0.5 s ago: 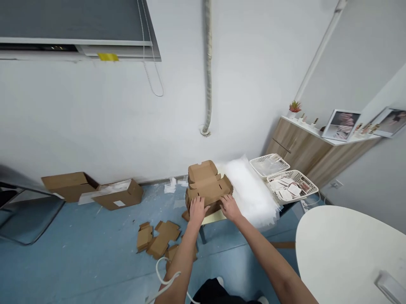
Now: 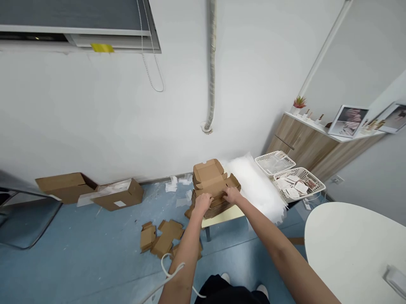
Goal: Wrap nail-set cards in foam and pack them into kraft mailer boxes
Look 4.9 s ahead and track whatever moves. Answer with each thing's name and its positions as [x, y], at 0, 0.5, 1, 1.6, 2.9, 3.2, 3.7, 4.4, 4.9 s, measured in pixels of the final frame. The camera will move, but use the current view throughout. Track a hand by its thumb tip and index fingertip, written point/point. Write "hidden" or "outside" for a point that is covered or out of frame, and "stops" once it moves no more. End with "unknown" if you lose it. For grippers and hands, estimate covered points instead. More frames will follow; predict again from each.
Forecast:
kraft mailer box: [213, 182] [220, 172] [351, 223] outside [391, 280] [387, 277] [384, 275] [389, 279] [389, 281]
left hand: [212, 198]/[212, 201] [222, 186]/[225, 185] [316, 239]/[329, 240] [329, 287]/[343, 299] [354, 291]/[384, 286] [349, 291]/[377, 276] [355, 295]/[371, 273] [360, 296]/[373, 275] [351, 293]/[369, 274]
right hand: [225, 197]/[223, 194] [236, 179]/[230, 178] [353, 253]/[339, 238] outside [392, 297]/[386, 293] [391, 298]/[386, 295] outside outside outside

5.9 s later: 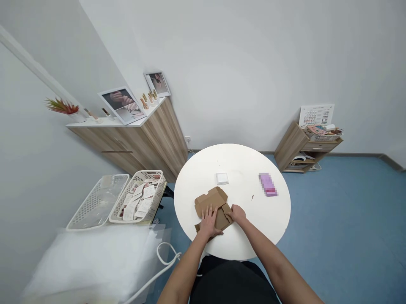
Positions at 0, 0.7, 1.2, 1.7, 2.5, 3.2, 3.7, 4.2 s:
kraft mailer box: [214, 210] [221, 204] [225, 207] [227, 207] [226, 207] [227, 206] [210, 210] [201, 198]
right hand: [228, 213]/[231, 212] [227, 224]/[225, 203] [234, 226]/[231, 203] [235, 228]/[231, 203] [235, 228]/[232, 203] [235, 229]/[231, 204] [225, 233]/[215, 209] [224, 182]/[227, 175]

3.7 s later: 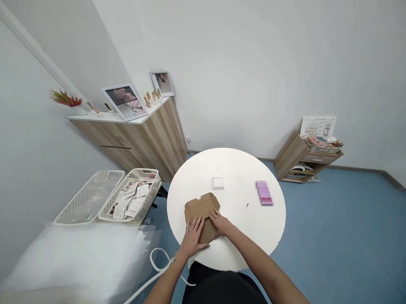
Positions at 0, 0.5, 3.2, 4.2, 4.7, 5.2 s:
kraft mailer box: [203, 216] [197, 203] [221, 210] [220, 226] [220, 220] [221, 213]
white foam-wrapped nail-set packet: [218, 183] [218, 183] [221, 221] hidden hidden hidden
left hand: [209, 242]/[206, 219] [199, 220]/[193, 201] [209, 200]/[211, 198] [210, 246]/[210, 225] [212, 235]/[209, 219] [209, 210]/[206, 214]
right hand: [217, 241]/[209, 215] [220, 188]/[224, 181] [231, 201]/[231, 197] [241, 241]/[232, 224] [236, 234]/[232, 217] [234, 209]/[229, 208]

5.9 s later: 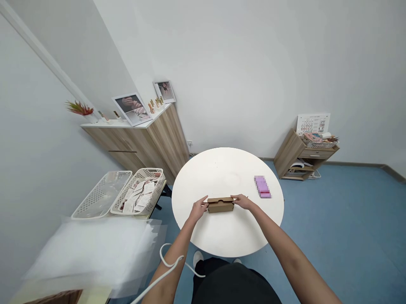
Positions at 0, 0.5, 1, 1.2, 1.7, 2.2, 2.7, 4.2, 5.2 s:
kraft mailer box: [220, 204] [220, 207] [222, 204] [225, 204] [231, 197] [228, 195] stops
large open cardboard carton: hidden hidden hidden hidden hidden [258, 170] [258, 170] [278, 175] [305, 211]
left hand: [208, 204]/[209, 198] [209, 214]/[209, 201] [210, 210]/[215, 199] [214, 211]/[220, 200] [234, 205]/[233, 195] [302, 205]/[302, 200] [288, 181]/[286, 178] [276, 187]/[276, 187] [300, 227]/[301, 227]
right hand: [231, 202]/[229, 196] [234, 211]/[229, 197] [237, 206]/[230, 198] [238, 210]/[233, 197] [274, 212]/[269, 203] [326, 211]/[320, 210] [303, 178]/[300, 179] [290, 185]/[288, 188] [323, 228]/[320, 230]

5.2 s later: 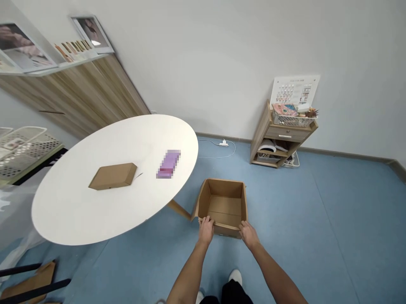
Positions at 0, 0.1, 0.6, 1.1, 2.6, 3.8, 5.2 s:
kraft mailer box: [114, 176] [114, 176] [114, 176] [114, 176] [114, 173] [214, 215] [209, 217]
large open cardboard carton: [222, 207] [221, 209] [219, 212] [216, 217] [144, 201] [220, 206] [220, 212]
left hand: [211, 226]/[216, 225] [210, 226]/[214, 226] [210, 228]/[214, 225] [210, 232]/[214, 224] [88, 173]/[94, 174] [199, 223]/[201, 212] [204, 221]/[211, 214]
right hand: [242, 230]/[239, 232] [239, 232]/[236, 233] [232, 231]/[231, 233] [227, 233]/[225, 221] [105, 186]/[119, 166] [219, 221]/[218, 214] unknown

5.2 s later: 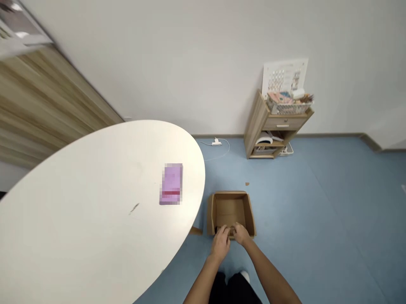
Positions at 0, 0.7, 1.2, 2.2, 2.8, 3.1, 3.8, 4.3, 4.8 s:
left hand: [226, 239]/[232, 229] outside outside outside outside outside outside outside outside

